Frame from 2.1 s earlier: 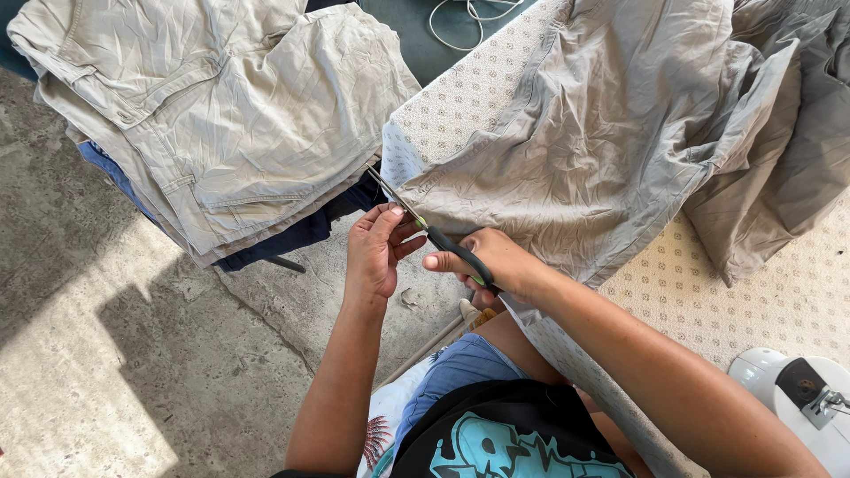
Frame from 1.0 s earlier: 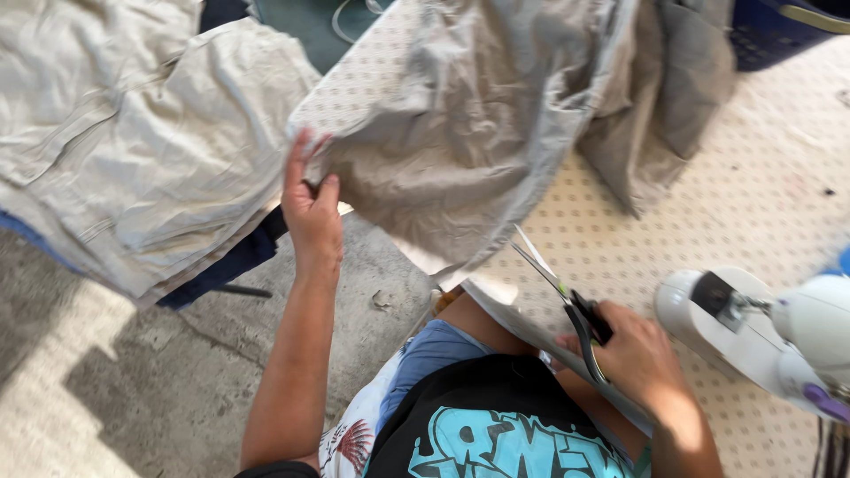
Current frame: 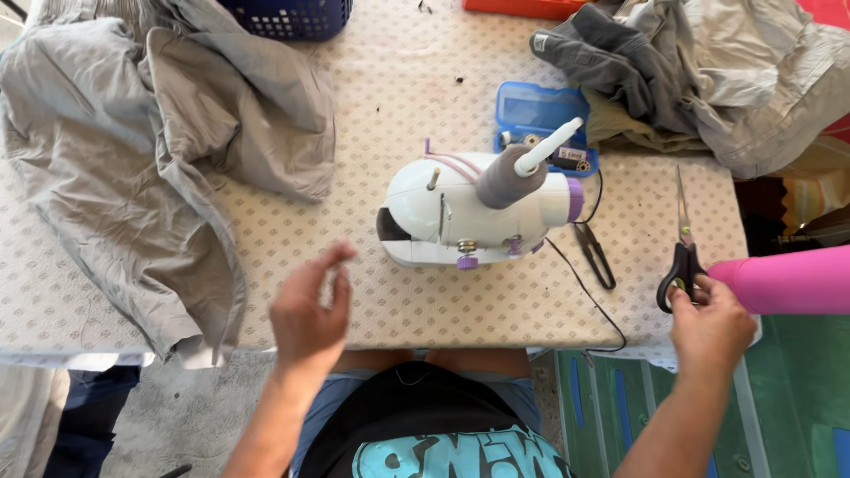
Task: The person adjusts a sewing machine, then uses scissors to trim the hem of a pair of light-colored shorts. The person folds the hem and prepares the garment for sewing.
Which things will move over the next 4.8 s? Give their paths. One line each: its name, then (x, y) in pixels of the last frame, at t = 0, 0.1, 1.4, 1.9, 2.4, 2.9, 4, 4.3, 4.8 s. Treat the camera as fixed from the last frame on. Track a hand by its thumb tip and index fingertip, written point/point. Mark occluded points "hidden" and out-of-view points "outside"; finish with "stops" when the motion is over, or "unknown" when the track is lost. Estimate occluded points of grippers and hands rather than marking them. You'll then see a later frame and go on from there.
black and green scissors: (684, 252) (681, 246) (622, 250) stops
light gray elastic-waist shorts: (153, 146) (153, 146) (148, 169) (180, 169) (151, 160) (160, 194) (203, 202) (169, 199) (190, 192)
left hand: (344, 267)/(348, 246) (336, 244)/(335, 219) (333, 305)/(336, 289) (273, 219)/(262, 190) (279, 250)/(281, 234) (263, 345)/(244, 316) (241, 313)/(245, 274) (346, 289)/(343, 275) (338, 247)/(343, 263)
right hand: (673, 289)/(701, 280) (672, 284)/(697, 279) (275, 261)/(258, 192) (344, 324)/(328, 309) (312, 236)/(306, 203) (341, 289)/(339, 279) (407, 284)/(399, 280) (373, 275)/(370, 260) (406, 413)/(412, 389)

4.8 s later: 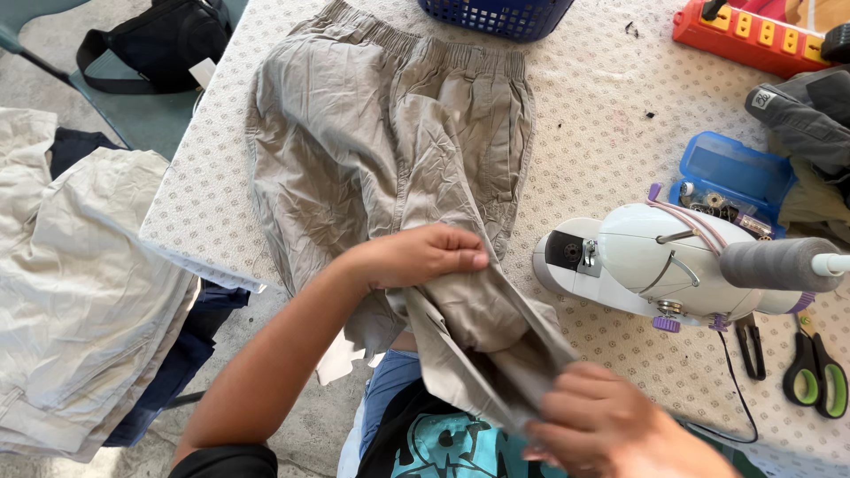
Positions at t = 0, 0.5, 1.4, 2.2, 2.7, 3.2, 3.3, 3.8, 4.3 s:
left hand: (486, 264)/(480, 278) (513, 309)/(514, 299) (486, 330)/(491, 303) (500, 302)/(508, 280) (500, 308)/(503, 291) (468, 313)/(482, 300) (469, 308)/(478, 286) (479, 315)/(493, 294) (483, 306)/(478, 280)
right hand: (533, 457)/(544, 433) (552, 331)/(562, 288) (525, 313)/(512, 297) (517, 298)/(517, 281) (518, 321)/(502, 302) (569, 327)/(562, 319) (569, 330)/(552, 313) (510, 298)/(512, 295) (516, 293)/(520, 289)

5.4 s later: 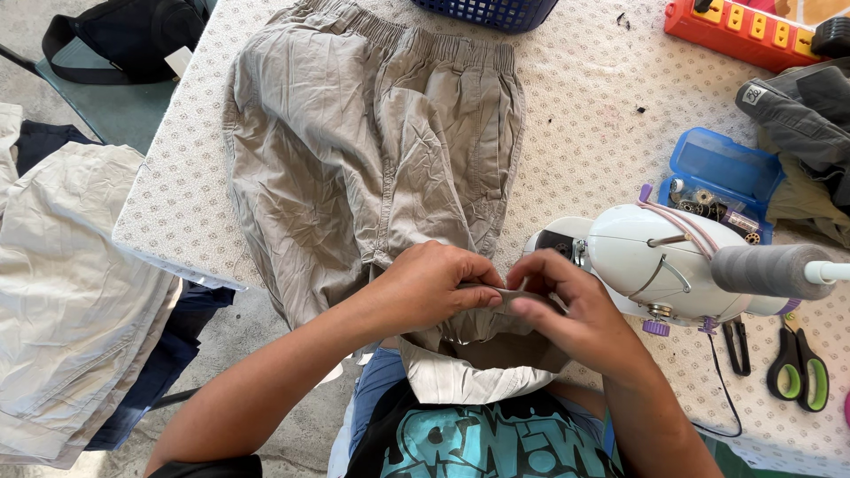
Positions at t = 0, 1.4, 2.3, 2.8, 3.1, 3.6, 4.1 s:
left hand: (499, 304)/(497, 292) (466, 332)/(504, 276) (478, 275)/(473, 272) (454, 296)/(448, 292) (451, 284)/(446, 276) (477, 314)/(475, 308) (415, 359)/(416, 318)
right hand: (521, 308)/(518, 287) (501, 330)/(496, 314) (543, 343)/(557, 280) (567, 347)/(544, 323) (534, 338)/(520, 304) (482, 306)/(475, 285) (497, 282)/(499, 280)

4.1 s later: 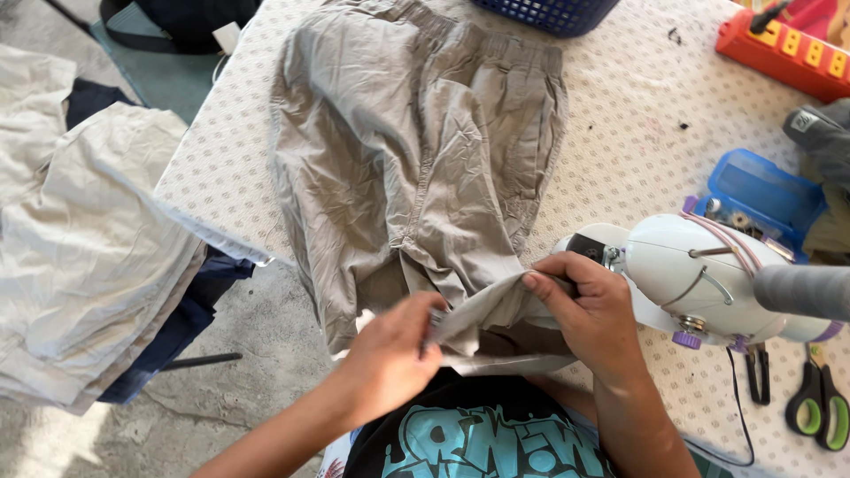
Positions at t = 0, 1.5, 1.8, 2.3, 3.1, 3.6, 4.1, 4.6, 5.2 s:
left hand: (438, 345)/(443, 306) (540, 289)/(509, 282) (520, 282)/(507, 278) (465, 286)/(476, 271) (505, 271)/(489, 247) (482, 258)/(472, 252) (406, 230)/(396, 226) (410, 235)/(400, 225) (429, 315)/(428, 315)
right hand: (528, 279)/(530, 278) (559, 305)/(556, 299) (558, 307)/(553, 308) (581, 295)/(576, 293) (578, 298)/(574, 298) (558, 290)/(559, 287) (476, 231)/(483, 227) (482, 242)/(489, 231) (501, 297)/(497, 295)

